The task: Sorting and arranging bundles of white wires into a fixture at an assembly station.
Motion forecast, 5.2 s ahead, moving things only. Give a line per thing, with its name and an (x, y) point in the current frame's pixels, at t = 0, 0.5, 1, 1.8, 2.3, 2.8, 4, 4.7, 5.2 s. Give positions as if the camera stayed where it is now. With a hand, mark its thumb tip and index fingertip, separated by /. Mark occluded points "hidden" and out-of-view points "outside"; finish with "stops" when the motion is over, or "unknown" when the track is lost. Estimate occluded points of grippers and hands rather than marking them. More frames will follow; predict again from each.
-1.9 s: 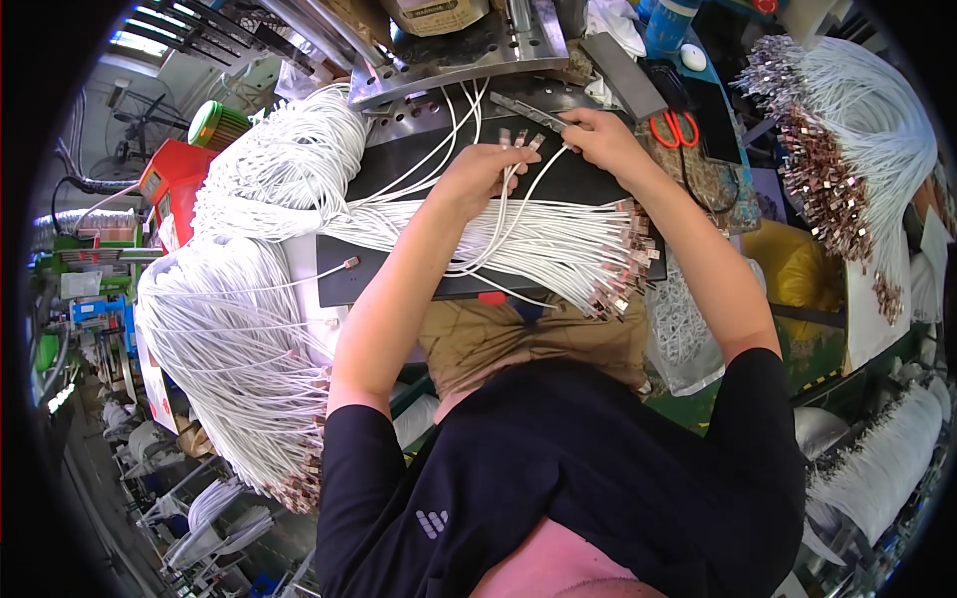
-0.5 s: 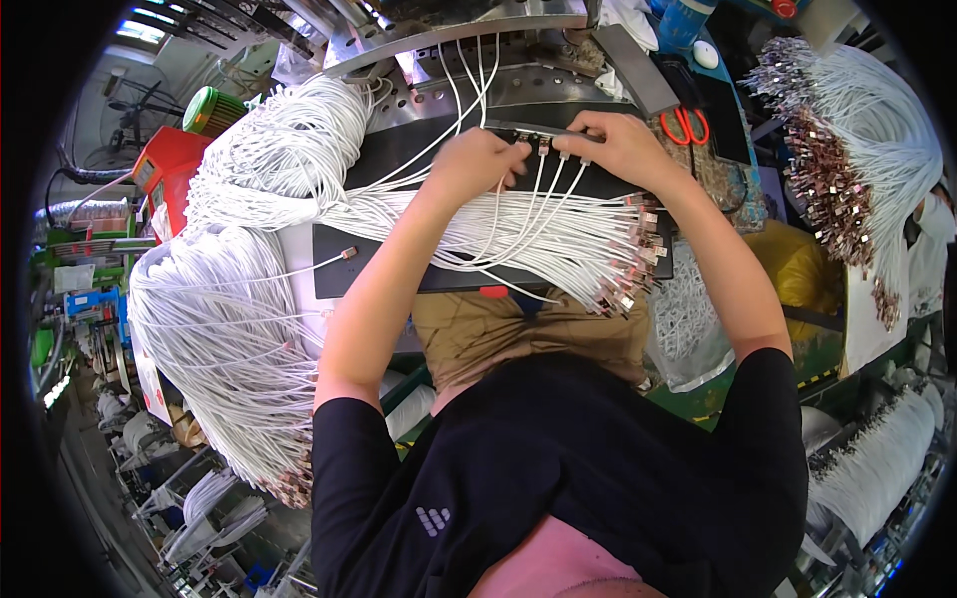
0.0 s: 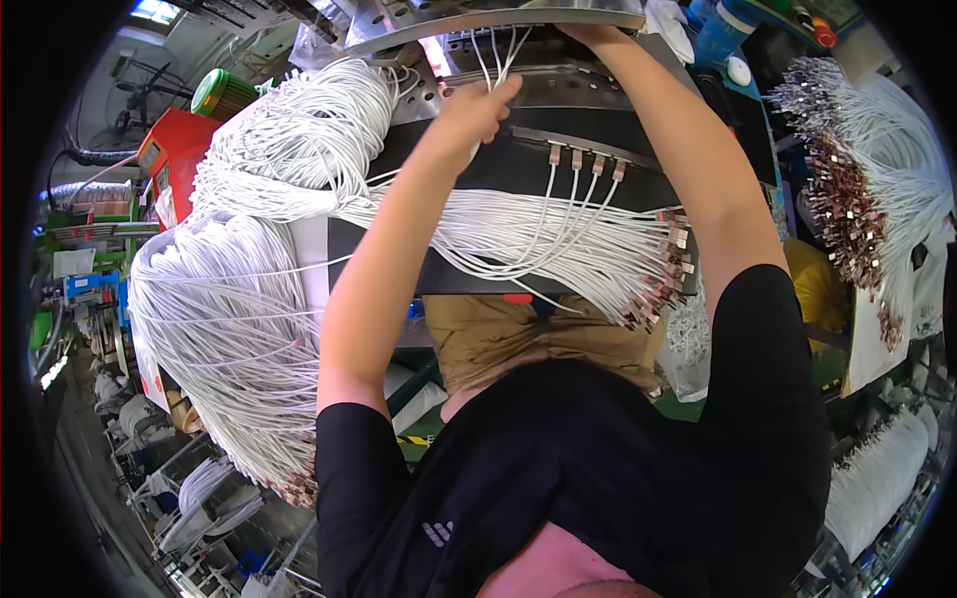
metal fixture bar: (580, 144) (580, 144) (561, 101) hidden hidden hidden hidden hidden hidden
metal fixture bar: hidden (524, 76) (576, 104) stops
set of four white cables: (496, 72) (331, 135) hidden hidden hidden hidden hidden hidden hidden
set of four white cables: (576, 202) (576, 202) (554, 162) (520, 103) (521, 97) (511, 102) stops
white plastic molding runner: hidden (548, 103) (577, 119) (577, 119) (577, 119) (577, 119) (577, 119) (547, 110) hidden
left hand: (519, 77)/(516, 92) (327, 153)/(323, 166) (576, 211)/(566, 206) (511, 52)/(503, 30) (501, 53)/(491, 38) (427, 306)/(448, 310) (471, 310)/(472, 297) (560, 232)/(559, 175) (482, 193)/(471, 169)
right hand: outside (582, 76)/(582, 59) (612, 110)/(606, 91) (540, 33)/(542, 15) (540, 48)/(546, 31) (674, 322)/(673, 312) (696, 286)/(680, 298) (586, 151)/(576, 139) (800, 270)/(787, 279)

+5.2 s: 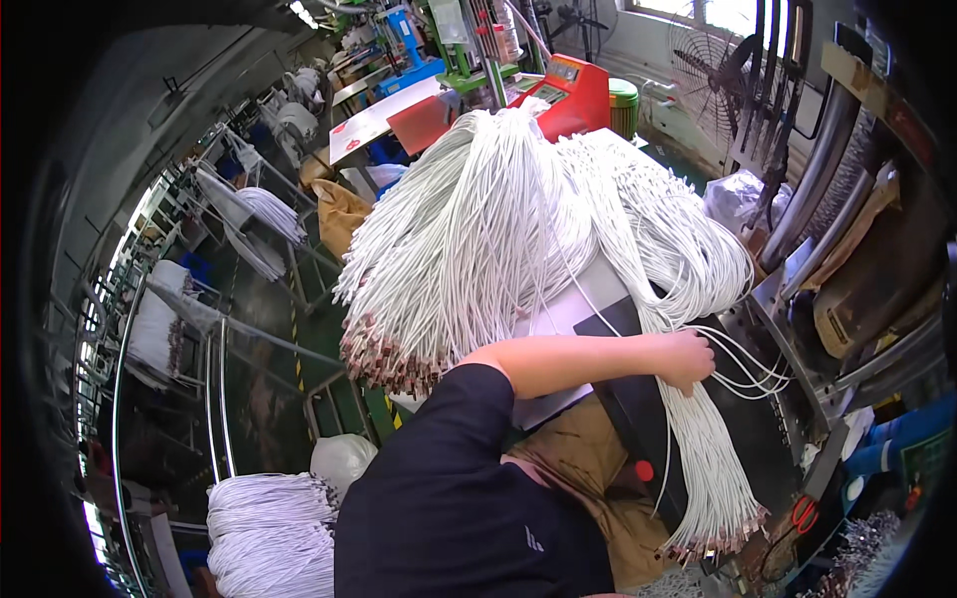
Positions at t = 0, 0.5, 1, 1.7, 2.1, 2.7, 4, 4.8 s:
metal fixture bar: hidden hidden hidden (781, 414) (781, 414) (781, 414) (774, 418) (780, 434)
set of four white cables: hidden (736, 471) (759, 384) (778, 438) (776, 444) (734, 469) (747, 454) (752, 460)
left hand: (691, 395)/(700, 375) (727, 468)/(731, 444) (713, 362)/(711, 360) (736, 397)/(731, 385) (745, 410)/(743, 397) (746, 462)/(739, 474) (759, 443)/(748, 447) (758, 436)/(747, 441)
right hand: outside (760, 510)/(793, 488) (746, 446)/(769, 417) (774, 474)/(781, 459) (760, 458)/(770, 443) (778, 442)/(778, 430) (773, 438)/(772, 426) (768, 450)/(773, 440)

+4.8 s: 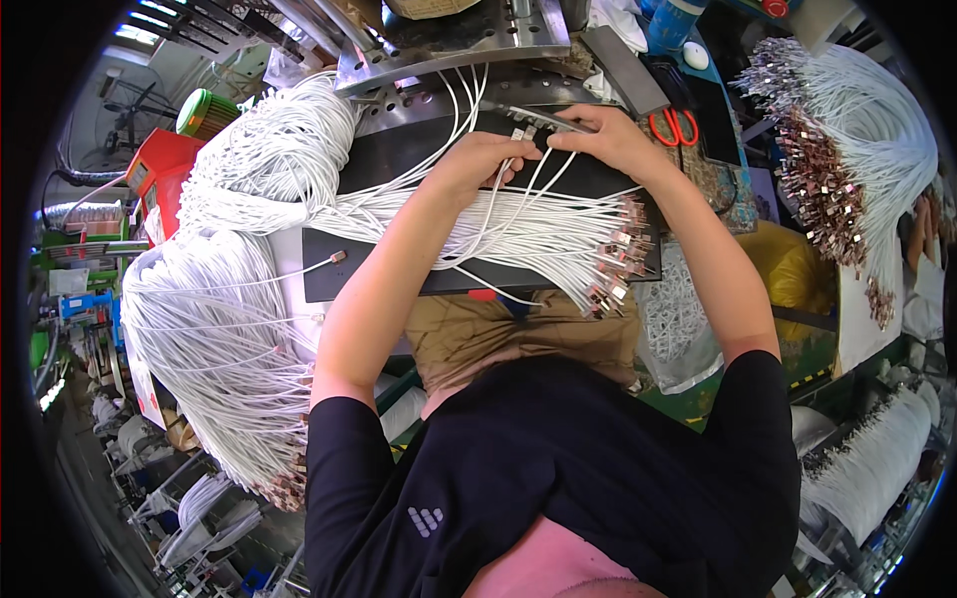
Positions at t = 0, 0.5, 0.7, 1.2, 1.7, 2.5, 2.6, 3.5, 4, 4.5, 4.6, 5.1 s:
metal fixture bar: (538, 118) (538, 120) (534, 127) (533, 131) (533, 127) (518, 132) (518, 132) (504, 129) hidden hidden hidden hidden
set of four white cables: (467, 99) (467, 99) (467, 99) (467, 99) (467, 99) (468, 66) (432, 91) hidden hidden hidden hidden hidden
set of four white cables: (523, 182) (525, 184) (528, 188) (539, 190) (538, 190) (521, 188) (521, 188) (518, 168) (476, 57) (465, 112) (469, 107) (465, 103)
left hand: (531, 142)/(534, 156) (514, 154)/(512, 169) (521, 157)/(513, 172) (536, 168)/(514, 160) (525, 162)/(508, 168) (479, 65)/(492, 84) (445, 100)/(457, 115) (536, 208)/(533, 194) (502, 76)/(484, 85) (452, 67)/(444, 54) (456, 54)/(443, 32) (443, 166)/(447, 172)
right hand: (558, 137)/(557, 122) (553, 143)/(554, 126) (556, 155)/(553, 137) (560, 157)/(553, 143) (557, 151)/(555, 138) outside outside (577, 135)/(571, 116) outside (473, 53)/(471, 29) (470, 55)/(468, 28) (635, 92)/(633, 77)

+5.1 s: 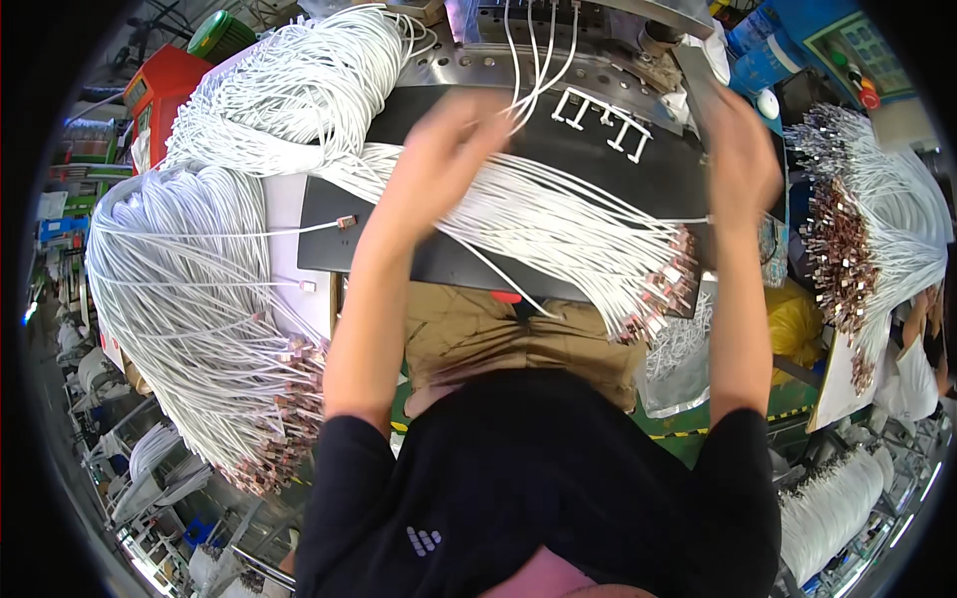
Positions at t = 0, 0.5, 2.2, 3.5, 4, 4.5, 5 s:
set of four white cables: hidden hidden hidden (557, 132) (603, 144) (581, 136) (572, 200)
left hand: (494, 142)/(493, 150) (409, 277)/(428, 282) (477, 165)/(466, 140) (467, 148)/(461, 141) (533, 152)/(518, 138) (519, 171)/(500, 158) (582, 218)/(591, 238)
right hand: (719, 124)/(718, 107) (663, 333)/(657, 324) (709, 336)/(719, 328) (640, 147)/(630, 104) (684, 164)/(686, 153) (657, 141)/(659, 125) (639, 189)/(623, 174)

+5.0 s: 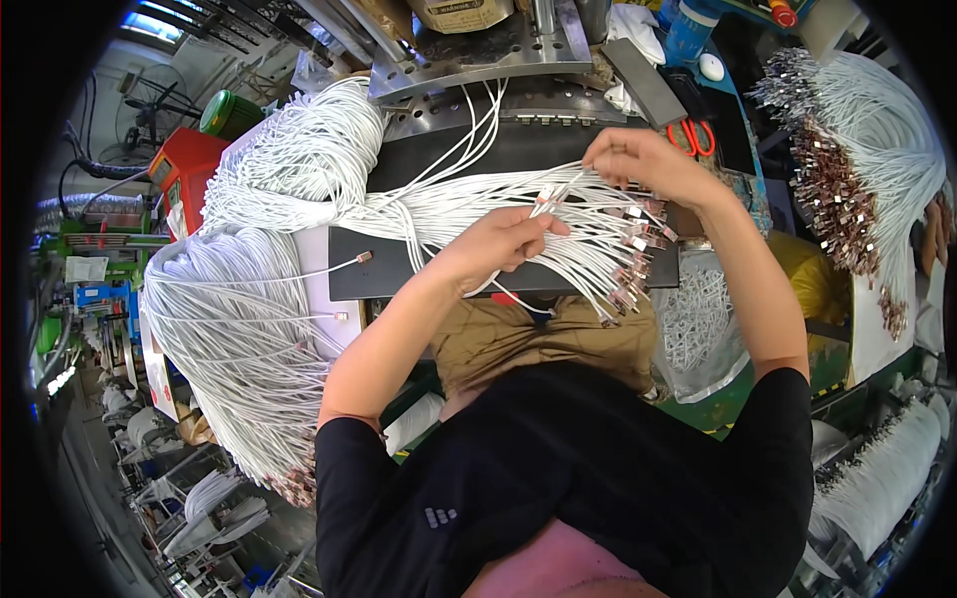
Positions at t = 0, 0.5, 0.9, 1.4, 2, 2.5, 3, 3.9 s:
set of four white cables: (541, 206) (528, 242) (521, 180) (529, 195) (540, 190) (539, 191) (544, 192) (552, 193)
left hand: (549, 218)/(564, 235) (575, 192)/(589, 194) (540, 140)/(548, 141) (563, 157)/(569, 171) (571, 160)/(578, 175) (568, 154)/(571, 170) (553, 148)/(556, 167) (533, 147)/(536, 167)
right hand: (596, 183)/(583, 175) (537, 173)/(526, 182) (593, 128)/(591, 99) (582, 128)/(564, 126) (577, 134)/(562, 125) (564, 151)/(559, 134) (572, 156)/(569, 139) (577, 156)/(578, 135)

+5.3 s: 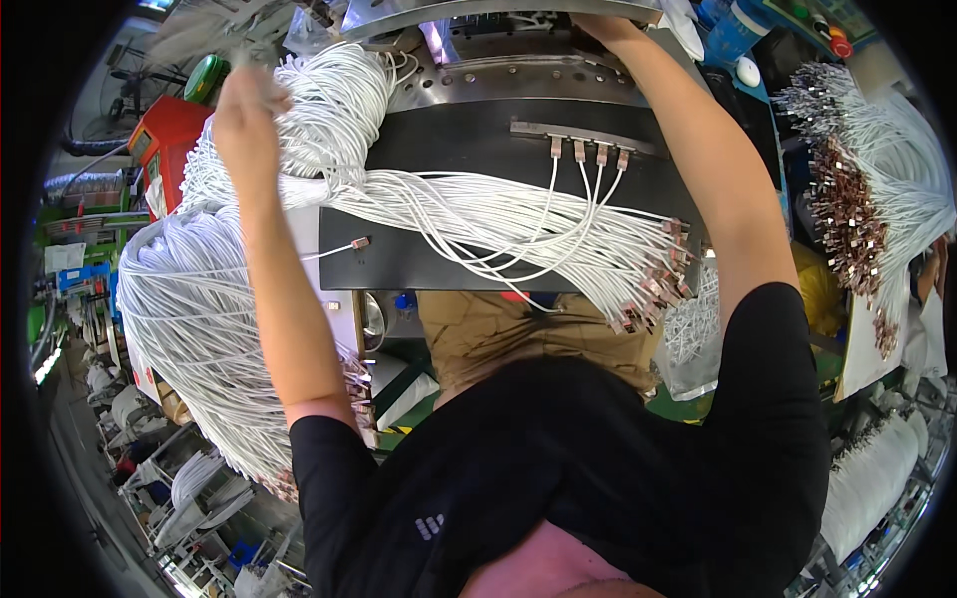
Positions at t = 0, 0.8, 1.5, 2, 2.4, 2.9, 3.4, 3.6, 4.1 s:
metal fixture bar: (583, 135) (533, 77) hidden hidden hidden hidden hidden hidden hidden
set of four white cables: (586, 197) (539, 141) (505, 109) (502, 93) (507, 99) (519, 101) stops
left hand: (246, 69)/(275, 75) (568, 195)/(552, 187) (533, 45)/(510, 51) (486, 37)/(474, 26) (490, 33)/outside (485, 53)/(474, 39) (403, 293)/(414, 296) (380, 297)/(392, 294) (379, 296)/(391, 295)
right hand: (545, 12)/(553, 6) (597, 90)/(589, 72) (552, 0)/outside (518, 41)/(520, 12) (506, 36)/(514, 11) (558, 54)/(565, 43) (627, 318)/(631, 298) (624, 309)/(626, 276) (614, 308)/(610, 282)

